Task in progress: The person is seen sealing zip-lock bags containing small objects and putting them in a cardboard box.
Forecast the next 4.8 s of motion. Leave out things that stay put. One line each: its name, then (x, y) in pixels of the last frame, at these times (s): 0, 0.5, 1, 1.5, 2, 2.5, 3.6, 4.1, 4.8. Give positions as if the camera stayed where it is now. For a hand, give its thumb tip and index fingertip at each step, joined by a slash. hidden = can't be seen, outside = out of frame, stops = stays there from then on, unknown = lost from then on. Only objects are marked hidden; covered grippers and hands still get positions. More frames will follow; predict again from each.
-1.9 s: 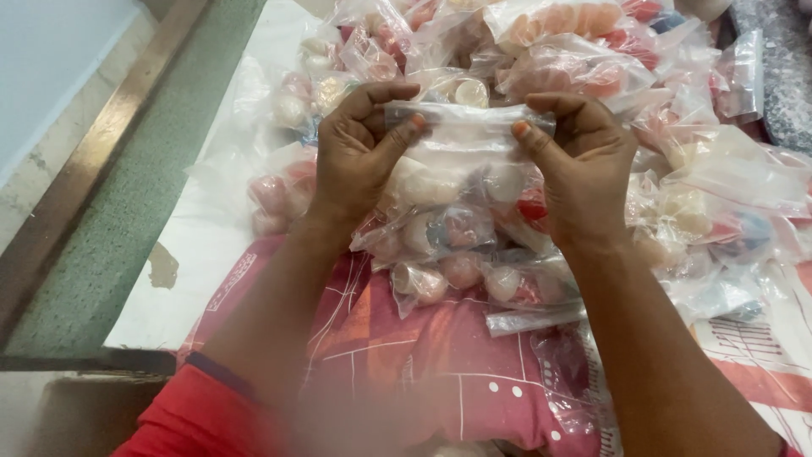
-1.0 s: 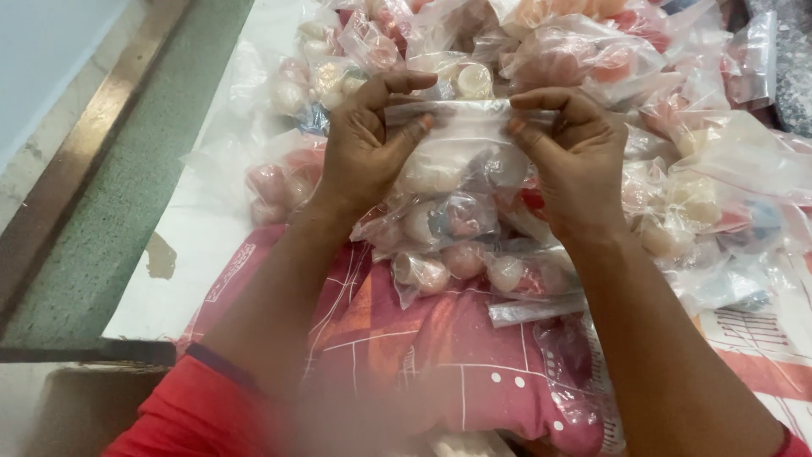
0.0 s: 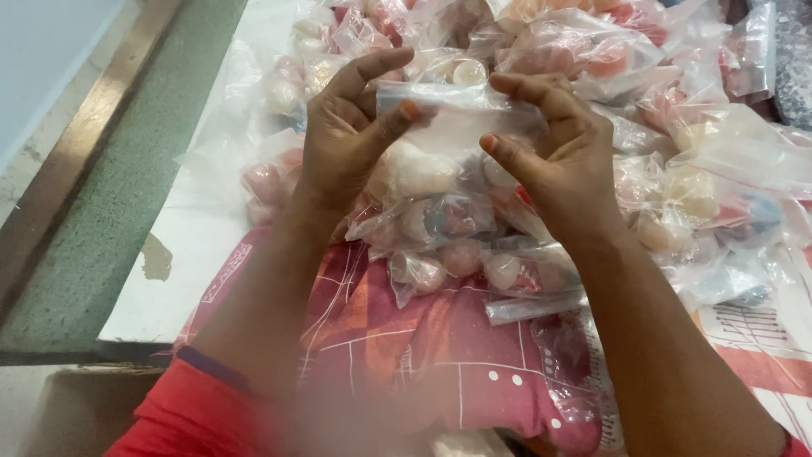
zip-lock bag of white pieces: (454, 143) (455, 147) (458, 155) (460, 152) (457, 156) (451, 153) (458, 145) (456, 139) (457, 124)
left hand: (409, 103)/(408, 62) (434, 134)/(428, 88) (431, 127)/(424, 116) (425, 109)/(412, 75) (410, 102)/(414, 76) (402, 99)/(406, 78) (430, 131)/(421, 128) (418, 113)/(404, 128) (435, 138)/(420, 72)
right hand: (486, 141)/(497, 81) (492, 136)/(492, 90) (493, 127)/(496, 112) (512, 110)/(513, 92) (516, 114)/(509, 102) (486, 154)/(479, 126) (499, 139)/(496, 123) (512, 111)/(512, 126) (482, 148)/(506, 90)

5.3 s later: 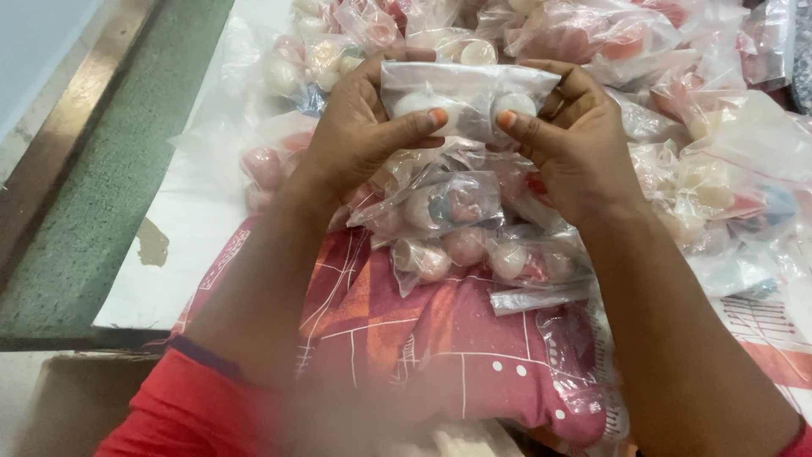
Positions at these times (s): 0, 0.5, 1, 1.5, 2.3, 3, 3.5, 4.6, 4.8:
zip-lock bag of white pieces: (464, 103) (442, 98) (140, 437) outside outside hidden hidden hidden hidden
red-striped zip-lock bag of white and pink pieces: (398, 175) (398, 175) (398, 175) (398, 175) (398, 175) (398, 175) (398, 175) (398, 175) (419, 164)
left hand: (441, 118)/(431, 59) (419, 112)/(410, 53) outside/(95, 421) outside outside outside (344, 256)/(331, 199) (435, 111)/(429, 83) (431, 112)/(426, 82)
right hand: (503, 115)/(519, 70) (502, 123)/(521, 57) (219, 411)/(198, 350) outside outside outside (424, 230)/(409, 178) (502, 174)/(504, 132) (488, 182)/(482, 127)

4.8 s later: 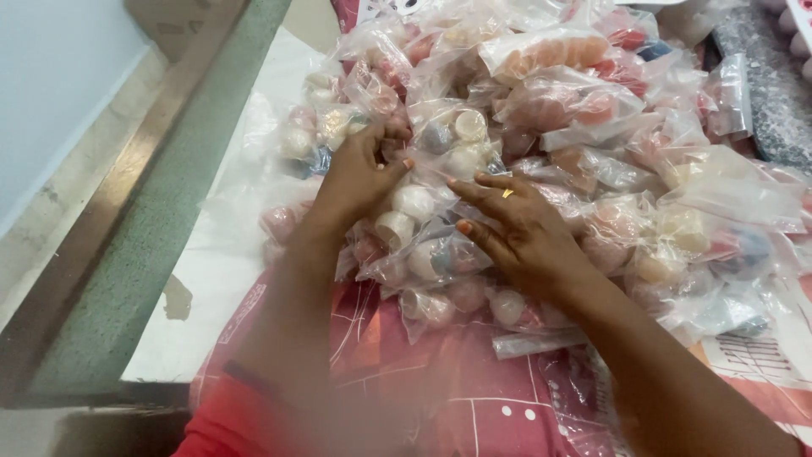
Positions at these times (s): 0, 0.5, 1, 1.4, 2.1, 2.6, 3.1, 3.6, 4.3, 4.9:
red-striped zip-lock bag of white and pink pieces: (403, 209) (440, 177) (483, 186) (473, 196) (482, 200) (479, 204) (480, 208) (480, 209) (506, 160) (422, 156)
left hand: (411, 165)/(407, 140) (430, 148)/(430, 138) (457, 156)/(463, 154) (450, 143)/(452, 146) (469, 159)/(472, 153) (471, 164)/(471, 160) (480, 171)/(484, 164) (480, 173)/(483, 168) (499, 186)/(484, 128) (424, 196)/(363, 126)
right hand: (461, 225)/(453, 180) (500, 186)/(494, 170) (517, 159)/(533, 122) (526, 148)/(518, 153) (512, 162)/(515, 158) (521, 157)/(519, 161) (502, 170)/(501, 168) (501, 172)/(503, 167) (543, 137)/(543, 123) (458, 198)/(454, 164)

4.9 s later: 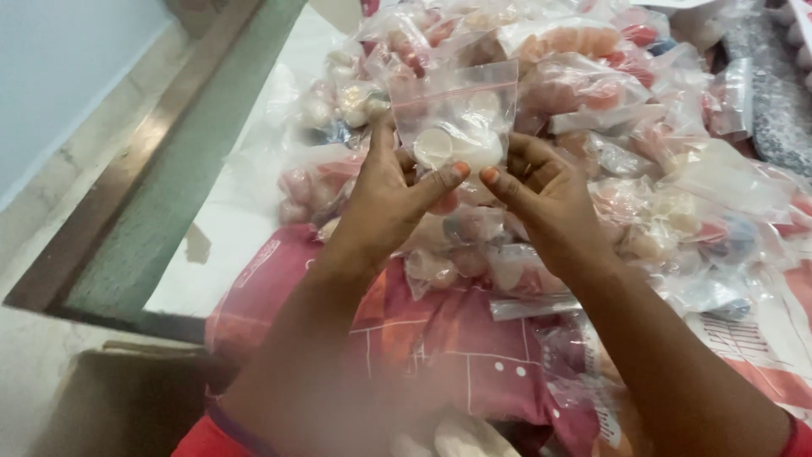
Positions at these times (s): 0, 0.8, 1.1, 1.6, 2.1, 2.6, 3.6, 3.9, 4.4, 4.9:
red-striped zip-lock bag of white and pink pieces: (457, 133) outside outside outside hidden hidden hidden hidden hidden hidden
zip-lock bag of coral-red pieces: (336, 171) (336, 171) (336, 171) (336, 171) (336, 171) (357, 191) (468, 224) (466, 223) (482, 230) (483, 215)
left hand: (459, 169)/(399, 104) outside outside outside (78, 403)/(86, 364) (345, 195)/(336, 168) (437, 184)/(450, 162) (433, 174)/(435, 133) (422, 145)/(437, 139) (433, 161)/(423, 120)
right hand: (487, 175)/(482, 145) outside outside outside outside/(46, 419) (473, 209)/(473, 191) (524, 187)/(533, 138) (520, 191)/(523, 171) (535, 186)/(563, 143) (538, 173)/(562, 144)

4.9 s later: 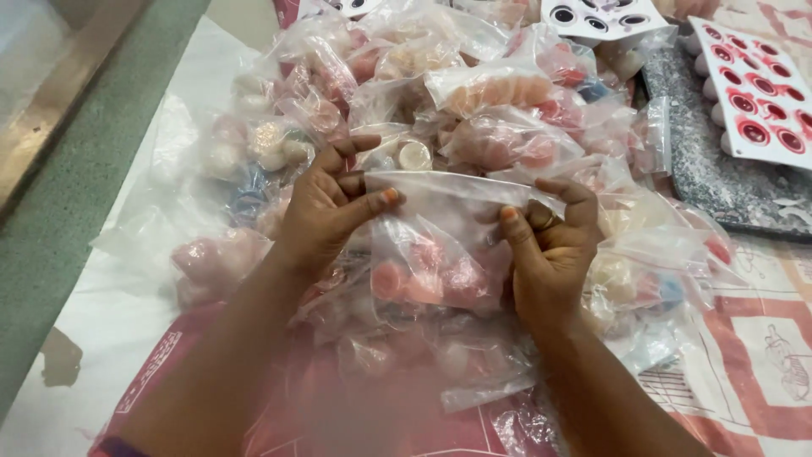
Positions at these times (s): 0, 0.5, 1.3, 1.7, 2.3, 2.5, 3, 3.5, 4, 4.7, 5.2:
zip-lock bag of coral-red pieces: (441, 244) (450, 229) (455, 238) (458, 234) (459, 242) (458, 247) (454, 246) (452, 235) (456, 240) (459, 244) (448, 235)
left hand: (389, 196)/(377, 144) (405, 213)/(409, 157) (411, 216)/(410, 150) (410, 211)/(412, 161) (411, 200)/(413, 158) (411, 194)/(411, 180) (401, 191)/(404, 178) (382, 165)/(375, 139) (423, 220)/(425, 184) (408, 192)/(408, 158) (390, 172)/(392, 150)
right hand: (508, 213)/(534, 183) (515, 204)/(528, 177) (502, 215)/(514, 169) (508, 218)/(529, 167) (516, 214)/(525, 190) (516, 209)/(529, 200) (526, 209)/(536, 194) (496, 228)/(512, 181) (498, 212)/(509, 180) (521, 205)/(522, 178) (489, 224)/(495, 183)

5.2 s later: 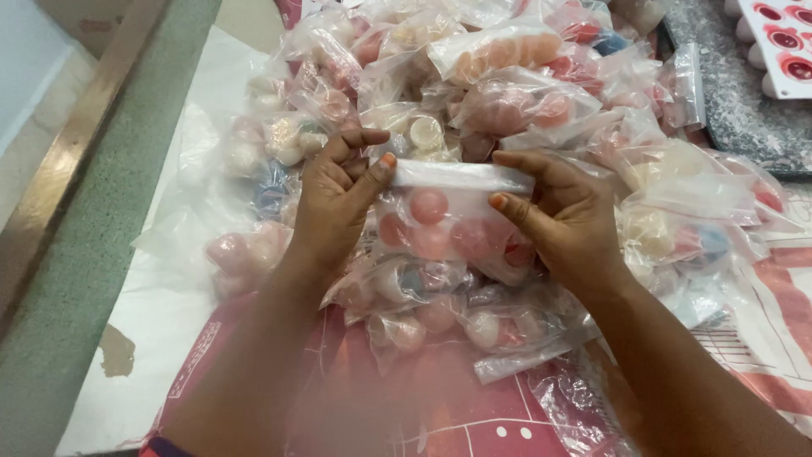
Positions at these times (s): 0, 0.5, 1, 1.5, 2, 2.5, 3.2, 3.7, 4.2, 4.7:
left hand: (389, 160)/(389, 138) (395, 167)/(391, 136) (383, 160)/(385, 133) (348, 139)/(349, 120) (427, 202)/(431, 190) (405, 176)/(417, 172) (415, 177)/(413, 145) (423, 187)/(428, 184) (429, 195)/(427, 167) (425, 192)/(425, 193)
right hand: (497, 201)/(500, 158) (499, 195)/(501, 157) (495, 196)/(495, 153) (500, 185)/(493, 167) (517, 177)/(511, 173) (524, 168)/(517, 146) (499, 187)/(487, 177) (491, 194)/(483, 188) (488, 196)/(483, 198) (495, 193)/(491, 201)

